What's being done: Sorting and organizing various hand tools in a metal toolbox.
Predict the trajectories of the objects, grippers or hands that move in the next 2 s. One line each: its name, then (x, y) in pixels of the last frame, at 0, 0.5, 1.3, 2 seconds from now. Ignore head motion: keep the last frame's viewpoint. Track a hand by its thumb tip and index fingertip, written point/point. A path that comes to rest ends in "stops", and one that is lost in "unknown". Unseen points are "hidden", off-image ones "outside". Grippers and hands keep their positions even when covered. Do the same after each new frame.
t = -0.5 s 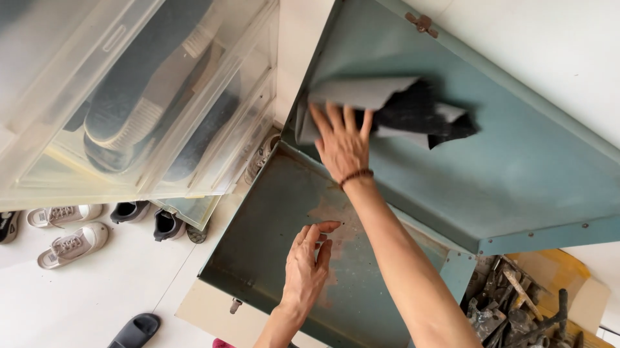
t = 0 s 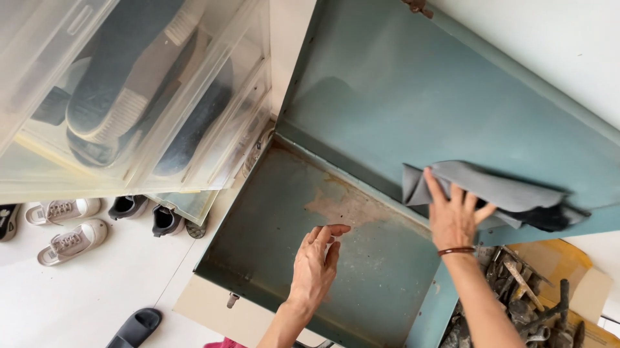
gray and black cleaning cloth: (489, 196) (435, 109) (426, 193) (528, 187)
left hand: (335, 244)/(345, 230) (324, 241)/(334, 225) (353, 249)/(364, 234) (361, 259)/(370, 246)
right hand: (433, 202)/(427, 172) (360, 117)/(369, 72) (387, 205)/(397, 188) (525, 209)/(550, 196)

